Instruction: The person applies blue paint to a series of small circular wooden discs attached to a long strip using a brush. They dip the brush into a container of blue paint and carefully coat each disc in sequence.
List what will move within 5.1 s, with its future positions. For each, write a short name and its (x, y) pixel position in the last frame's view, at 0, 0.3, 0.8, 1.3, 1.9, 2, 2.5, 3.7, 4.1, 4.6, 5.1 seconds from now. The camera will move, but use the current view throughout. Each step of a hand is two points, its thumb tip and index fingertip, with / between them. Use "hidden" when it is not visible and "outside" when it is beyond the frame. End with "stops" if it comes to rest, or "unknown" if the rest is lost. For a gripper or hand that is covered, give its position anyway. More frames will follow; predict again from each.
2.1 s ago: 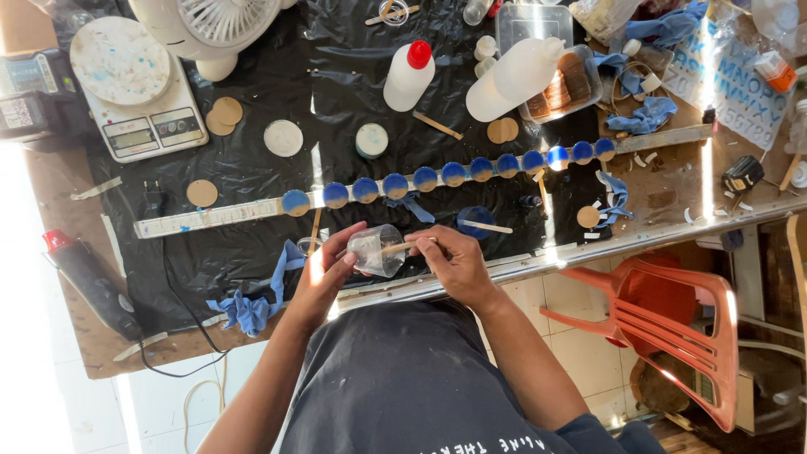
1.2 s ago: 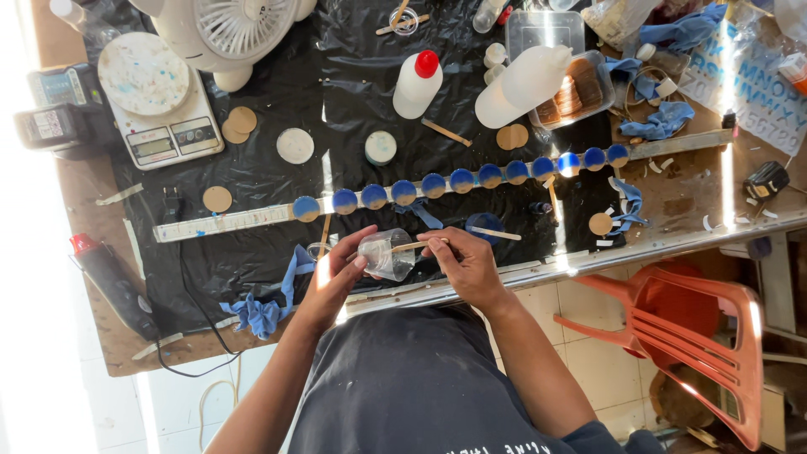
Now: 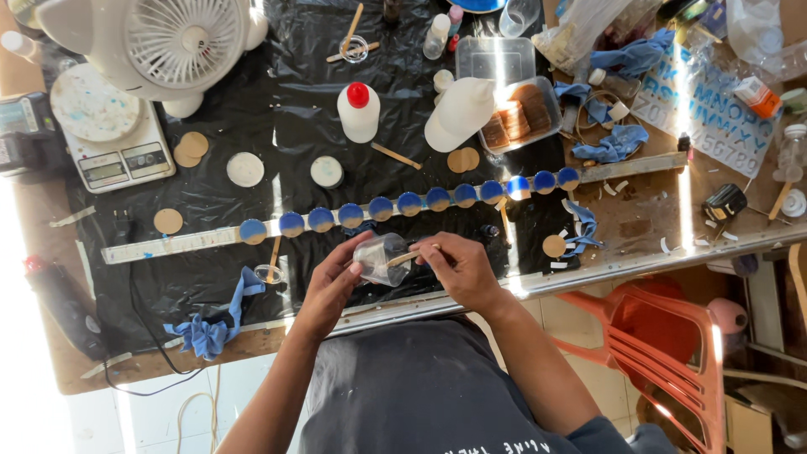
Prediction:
clear plastic cup: (382, 259) (380, 254) (355, 231) (340, 252) (335, 261) (334, 261) (332, 262) (333, 261) (332, 262) (329, 270) (346, 270)
wooden stir stick: (407, 256) (414, 244) (418, 217) (411, 208) (400, 208) (398, 207) (395, 208) (402, 207) (399, 205) (379, 215) (385, 267)
left hand: (358, 263)/(367, 232) (356, 260)/(365, 230) (331, 237)/(339, 209) (313, 258)/(327, 232) (306, 268)/(320, 242) (304, 268)/(319, 243) (302, 269)/(317, 243) (304, 268)/(319, 241) (303, 269)/(318, 242) (301, 276)/(316, 250) (319, 274)/(334, 249)
right hand: (424, 245)/(412, 249) (438, 229)/(422, 237) (449, 200)/(431, 211) (431, 199)/(419, 203) (417, 201)/(405, 201) (416, 202)/(403, 201) (413, 202)/(401, 201) (419, 202)/(409, 201) (418, 198)/(405, 196) (397, 209)/(386, 208) (412, 256)/(399, 258)

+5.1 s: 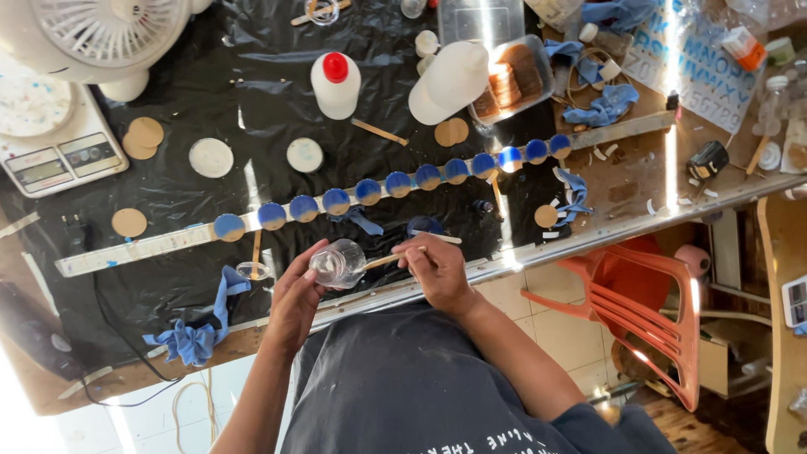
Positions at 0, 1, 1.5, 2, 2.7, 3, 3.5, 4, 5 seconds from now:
clear plastic cup: (338, 265) (397, 246) (396, 222) (391, 230) (386, 262) (399, 274) (508, 242) (505, 230) (504, 233)
wooden stir stick: (382, 261) (439, 235) (469, 175) (467, 175) (413, 246) (421, 262) (525, 240) (518, 227) (516, 230)
left hand: (311, 272)/(322, 242) (375, 249)/(382, 222) (375, 226)/(380, 200) (371, 232)/(377, 207) (364, 263)/(376, 236) (377, 275)/(392, 250) (386, 270)/(399, 244) (361, 266)/(369, 242) (244, 286)/(249, 270)
right hand: (410, 247)/(396, 250) (465, 219)/(448, 226) (493, 167)/(478, 172) (490, 169)/(475, 172) (416, 244)/(408, 238) (421, 259)/(418, 254) (534, 235)/(529, 234) (518, 231)/(524, 219) (525, 228)/(525, 224)

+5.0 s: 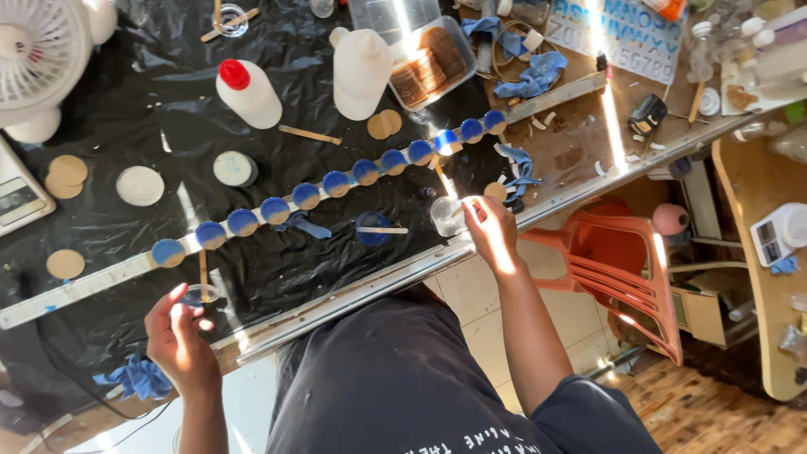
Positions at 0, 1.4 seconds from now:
wooden stir stick: (459, 211) (443, 224)
left hand: (178, 308)/(183, 291) (199, 301)/(204, 284)

